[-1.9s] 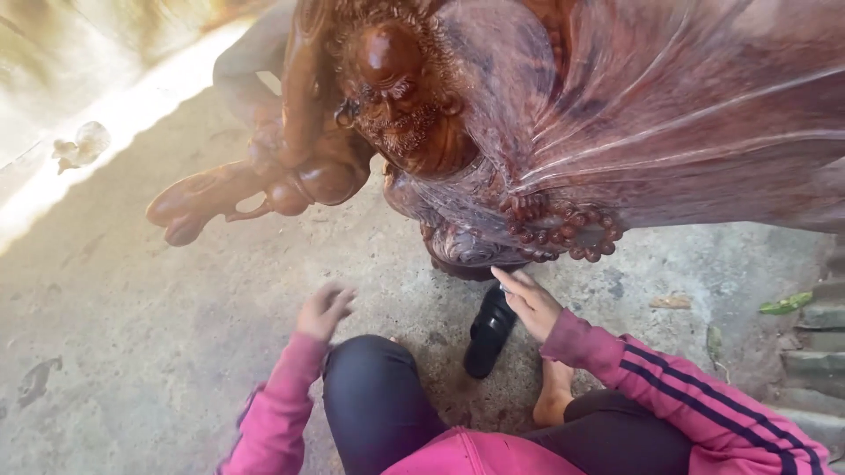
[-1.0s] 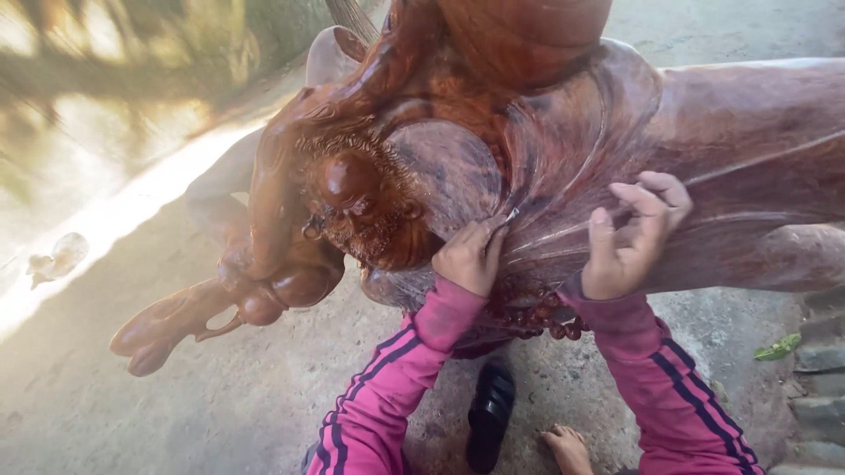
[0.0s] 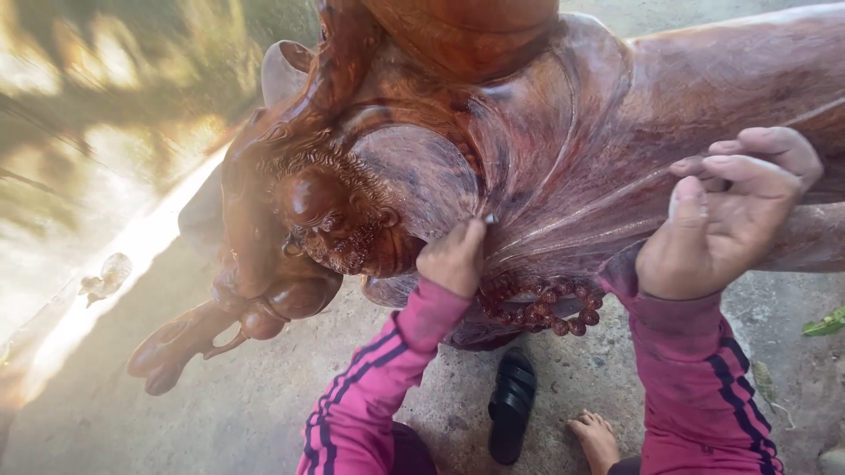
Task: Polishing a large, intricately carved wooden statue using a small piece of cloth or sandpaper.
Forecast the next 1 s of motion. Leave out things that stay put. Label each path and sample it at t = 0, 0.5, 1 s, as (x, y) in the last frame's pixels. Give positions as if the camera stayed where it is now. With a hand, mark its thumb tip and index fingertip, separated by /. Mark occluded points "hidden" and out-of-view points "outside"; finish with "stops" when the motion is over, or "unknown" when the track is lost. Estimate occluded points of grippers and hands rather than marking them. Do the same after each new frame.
small folded light-blue sandpaper: (490, 219) (497, 204) (503, 184)
left hand: (487, 213)/(480, 212) (489, 204)/(489, 204) (491, 186)/(494, 186)

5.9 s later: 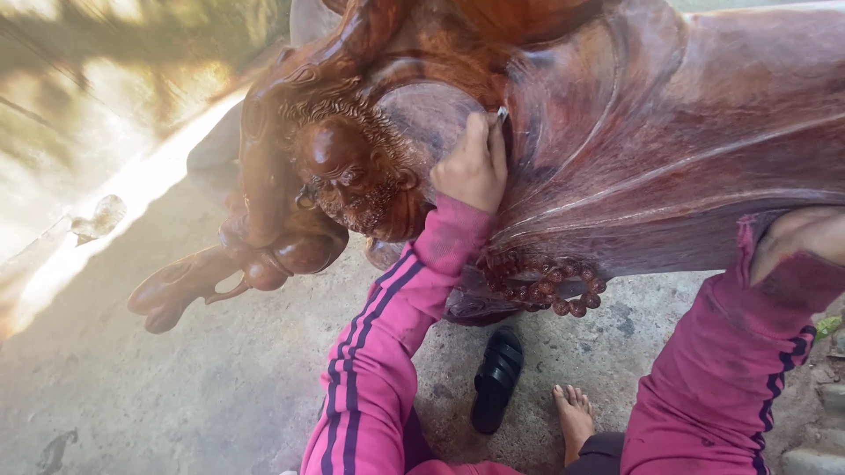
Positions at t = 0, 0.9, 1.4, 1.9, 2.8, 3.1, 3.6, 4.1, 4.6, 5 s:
small folded light-blue sandpaper: (502, 115) (451, 68) (417, 50) (485, 194) (458, 103) (420, 78) (413, 75) (421, 77) (431, 78) (432, 80)
left hand: (495, 134)/(494, 138) (465, 91)/(457, 91) (431, 70)/(424, 70) (476, 197)/(469, 195) (303, 131)/(293, 121) (320, 137)/(303, 123) (320, 138)/(308, 129) stops

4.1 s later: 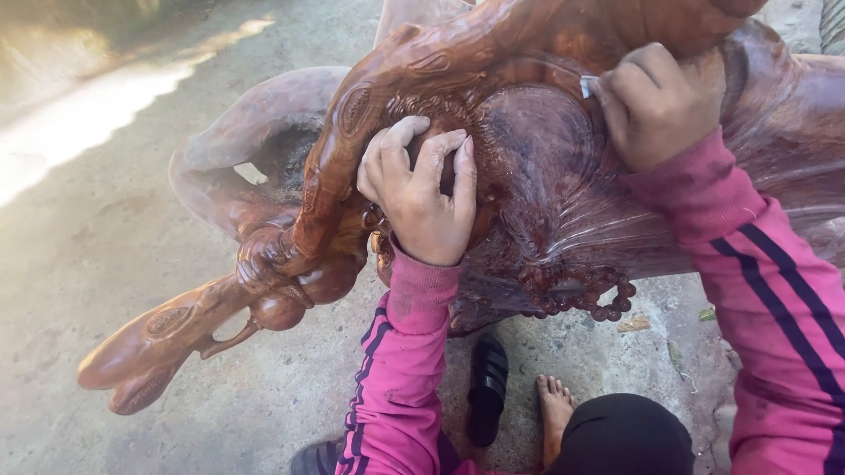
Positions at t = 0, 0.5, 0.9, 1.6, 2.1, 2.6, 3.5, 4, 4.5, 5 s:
small folded light-blue sandpaper: (588, 86) (589, 88) (589, 90) (636, 156) (637, 107) (602, 51) (567, 49) (523, 73) (600, 33) (607, 46)
right hand: (588, 70)/(605, 84) (591, 69)/(609, 83) (596, 86)/(612, 101) (627, 141)/(636, 145) (611, 114)/(623, 82) (595, 60)/(600, 56) (574, 54)/(571, 22) (537, 68)/(525, 45) (607, 47)/(597, 13) (605, 57)/(598, 24)

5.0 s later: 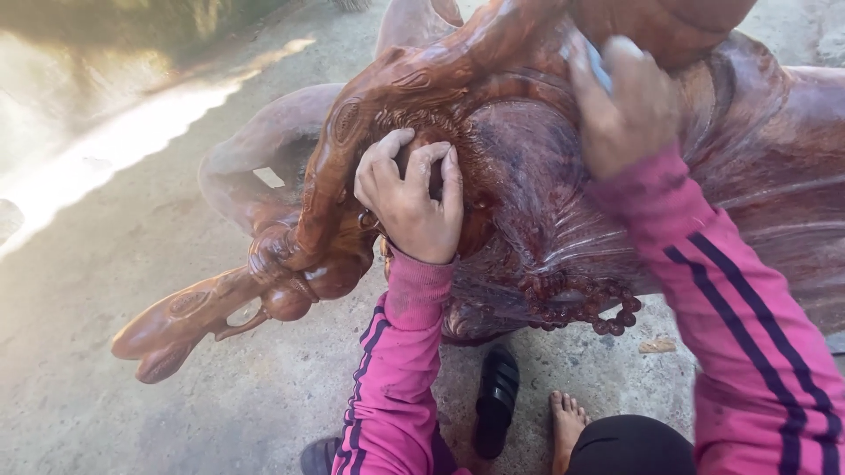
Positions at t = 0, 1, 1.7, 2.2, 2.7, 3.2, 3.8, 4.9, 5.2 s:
small folded light-blue sandpaper: (591, 61) (609, 99) (548, 65) (555, 70) (589, 80) (536, 103) (494, 103) (565, 108) (604, 156)
right hand: (591, 71)/(581, 41) (594, 100)/(582, 72) (552, 77)/(557, 67) (571, 85)/(548, 52) (586, 92)/(578, 67) (522, 98)/(518, 85) (500, 106)/(492, 81) (556, 117)/(549, 89) (593, 156)/(591, 139)

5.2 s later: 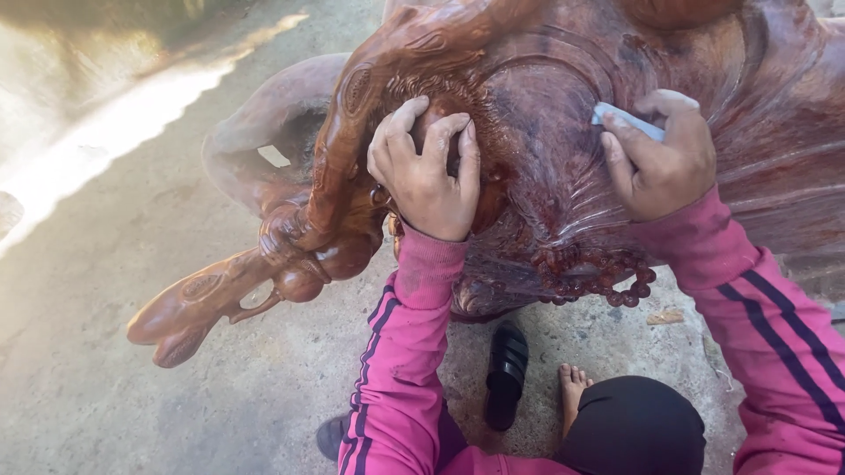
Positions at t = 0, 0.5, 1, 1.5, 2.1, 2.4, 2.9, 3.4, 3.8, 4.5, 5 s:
small folded light-blue sandpaper: (623, 121) (524, 70) (489, 80) (558, 77) (589, 106) (605, 175) (615, 113) (572, 213) (601, 276) (604, 183) (624, 165)
left hand: (470, 133)/(464, 120) (468, 132)/(460, 121) (467, 131)/(458, 122) (469, 132)/(462, 124) (472, 137)/(465, 124) (472, 133)/(468, 127) (471, 136)/(465, 126) (475, 140)/(471, 133) (605, 222)/(608, 176) (606, 191)/(607, 168) (619, 170)/(623, 167)
right hand: (611, 122)/(609, 104) (531, 59)/(545, 66) (516, 58)/(534, 72) (568, 73)/(588, 96) (592, 101)/(608, 133) (604, 162)/(615, 177) (621, 91)/(627, 116) (587, 209)/(591, 231) (602, 271)/(607, 266) (645, 203)/(666, 171) (755, 180)/(756, 164)

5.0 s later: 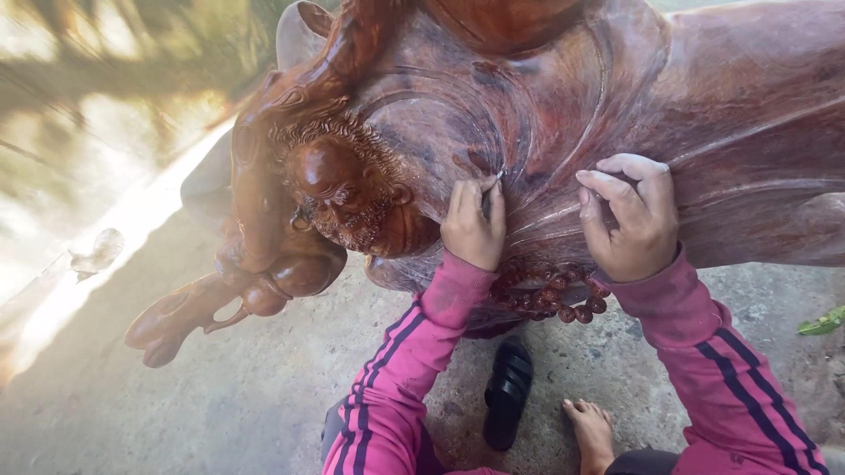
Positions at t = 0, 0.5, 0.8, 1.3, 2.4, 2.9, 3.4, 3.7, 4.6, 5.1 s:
small folded light-blue sandpaper: (496, 178) (491, 181) (488, 183) (494, 207) hidden (475, 138) hidden hidden hidden hidden
left hand: (494, 182)/(495, 180) (483, 173)/(479, 173) (480, 188)/(475, 189) (480, 202)/(477, 205) (475, 147)/(472, 143) (469, 153)/(462, 148) (462, 173)/(460, 163) (456, 152)/(449, 146) (466, 186)/(471, 174) (488, 287)/(486, 286)
right hand: (582, 184)/(577, 169) (590, 187)/(589, 171) (591, 190)/(591, 173) (598, 193)/(596, 178) (591, 193)/(584, 192) (593, 201)/(588, 193) (598, 207)/(594, 198) (599, 207)/(595, 197) (599, 205)/(593, 196) (521, 219)/(524, 180)

